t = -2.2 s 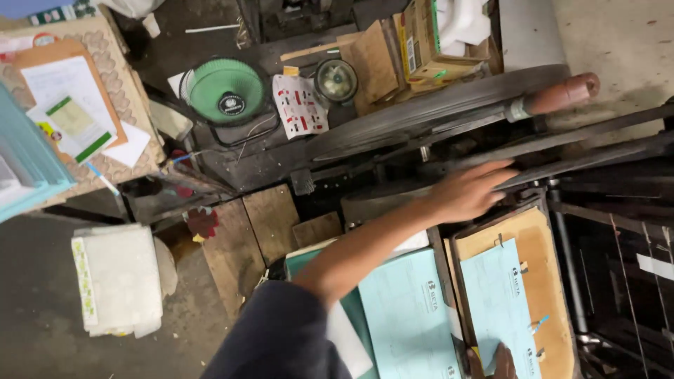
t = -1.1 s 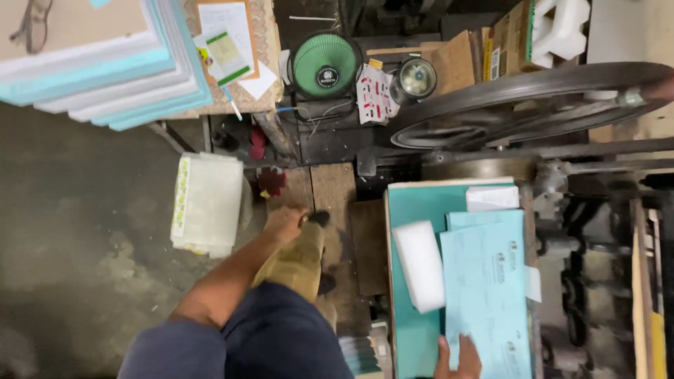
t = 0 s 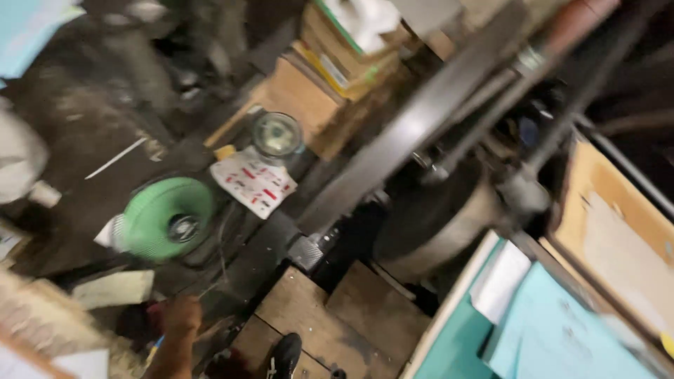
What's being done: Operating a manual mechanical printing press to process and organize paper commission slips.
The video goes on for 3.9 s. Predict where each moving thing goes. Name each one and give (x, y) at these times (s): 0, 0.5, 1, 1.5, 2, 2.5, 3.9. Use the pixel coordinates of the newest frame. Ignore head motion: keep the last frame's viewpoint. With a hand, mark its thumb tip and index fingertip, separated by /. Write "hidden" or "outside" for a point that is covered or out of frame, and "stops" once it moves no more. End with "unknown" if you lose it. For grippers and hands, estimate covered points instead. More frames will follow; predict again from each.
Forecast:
left hand: (196, 320)/(196, 317) (229, 264)/(226, 251) (296, 354)/(284, 342) outside outside outside outside

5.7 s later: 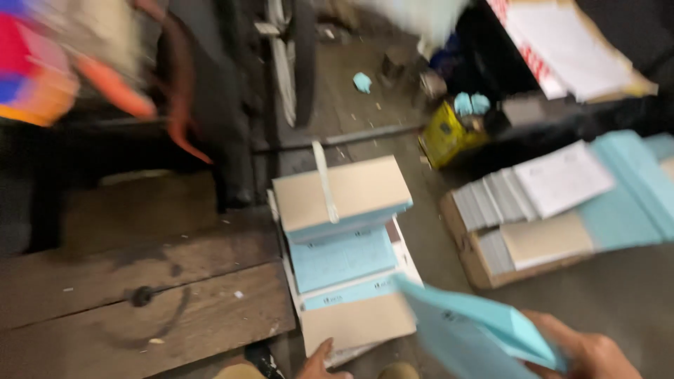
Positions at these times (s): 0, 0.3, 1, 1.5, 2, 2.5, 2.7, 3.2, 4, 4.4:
stack of blue commission slips: (474, 332) (397, 342) outside outside outside outside outside outside outside outside
left hand: (334, 354)/(329, 336) (280, 364)/(281, 334) outside outside outside outside outside outside outside outside
right hand: (535, 353)/(523, 310) (598, 376)/(563, 315) outside outside outside outside outside outside outside outside

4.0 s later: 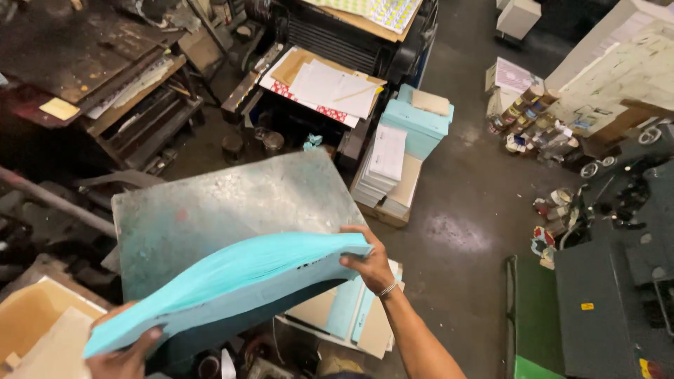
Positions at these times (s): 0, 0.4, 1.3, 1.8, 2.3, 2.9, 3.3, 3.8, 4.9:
stack of blue commission slips: (237, 276) (229, 274) (239, 260) (259, 273) (250, 297) (242, 295) (245, 282) (242, 294) (228, 305)
left hand: (159, 322)/(144, 308) (151, 316)/(136, 302) (161, 299)/(140, 281) (170, 295)/(176, 274) (179, 280)/(185, 264) (163, 225)/(190, 217) (193, 249)/(175, 220) (197, 249)/(170, 214) unknown
right hand: (338, 260)/(342, 232) (332, 260)/(336, 235) (329, 240)/(327, 227) (327, 247)/(324, 227) (334, 262)/(327, 233) (323, 261)/(327, 242) (324, 257)/(329, 233) (318, 257)/(322, 233) (282, 261)/(232, 259)

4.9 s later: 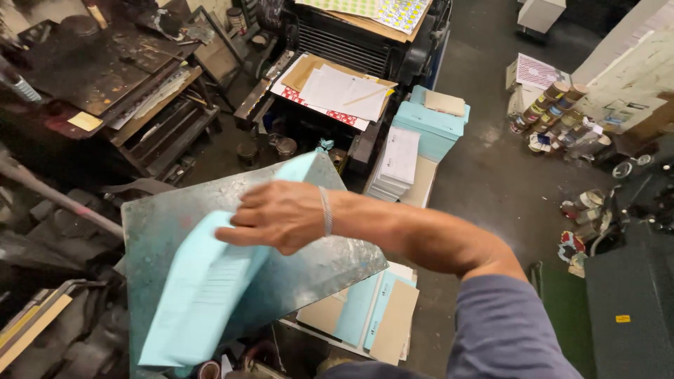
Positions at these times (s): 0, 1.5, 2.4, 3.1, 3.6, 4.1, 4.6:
stack of blue commission slips: (216, 274) (241, 271) (234, 264) (225, 278) (223, 267) (226, 270) (226, 263)
right hand: (269, 234)/(219, 230) (317, 241)/(317, 232) (325, 244)/(328, 222) (326, 254)/(328, 220) (326, 245)/(327, 234) (322, 253)/(324, 236) (315, 231)/(313, 218)

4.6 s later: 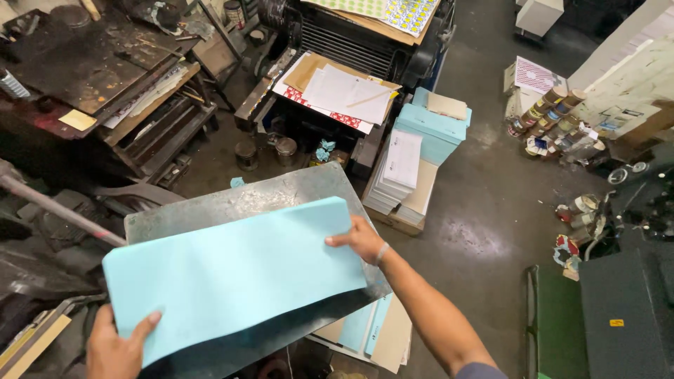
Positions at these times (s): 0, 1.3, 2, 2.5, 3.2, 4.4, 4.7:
stack of blue commission slips: (237, 276) (240, 305) (246, 302) (258, 295) (253, 311) (280, 292) (274, 285)
left hand: (159, 311)/(138, 297) (163, 325)/(162, 308) (165, 312)/(160, 293) (178, 311)/(175, 289) (173, 325)/(169, 300) (246, 274)/(214, 239) (197, 254)/(208, 245)
right hand: (328, 242)/(325, 228) (328, 273)/(311, 247) (283, 254)/(286, 224) (304, 240)/(304, 218) (309, 223)/(311, 199) (339, 245)/(340, 228) (336, 245)/(338, 229)

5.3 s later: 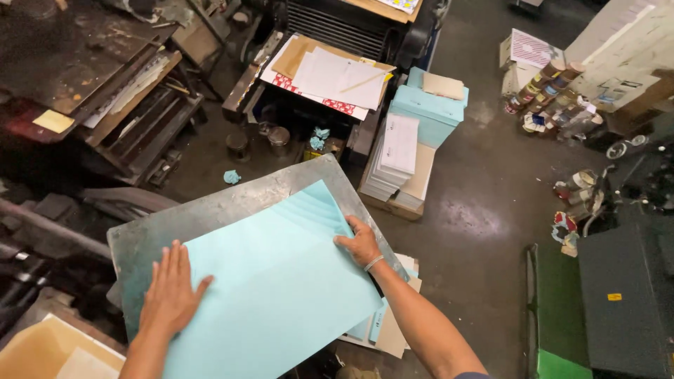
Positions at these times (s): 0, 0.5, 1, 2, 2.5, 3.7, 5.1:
stack of blue commission slips: (274, 290) (271, 290) (267, 291) (265, 259) (255, 269) (268, 266) (261, 270)
left hand: (200, 269)/(181, 244) (201, 271)/(163, 247) (160, 278)/(161, 265) (158, 322)/(148, 311) (157, 331)/(138, 313) (164, 333)/(155, 320) (161, 325)/(164, 315)
right hand: (335, 238)/(336, 222) (338, 241)/(338, 225) (339, 238)/(339, 221) (359, 228)/(362, 215) (353, 237)/(354, 216) (361, 242)/(357, 233) (358, 241)/(347, 228)

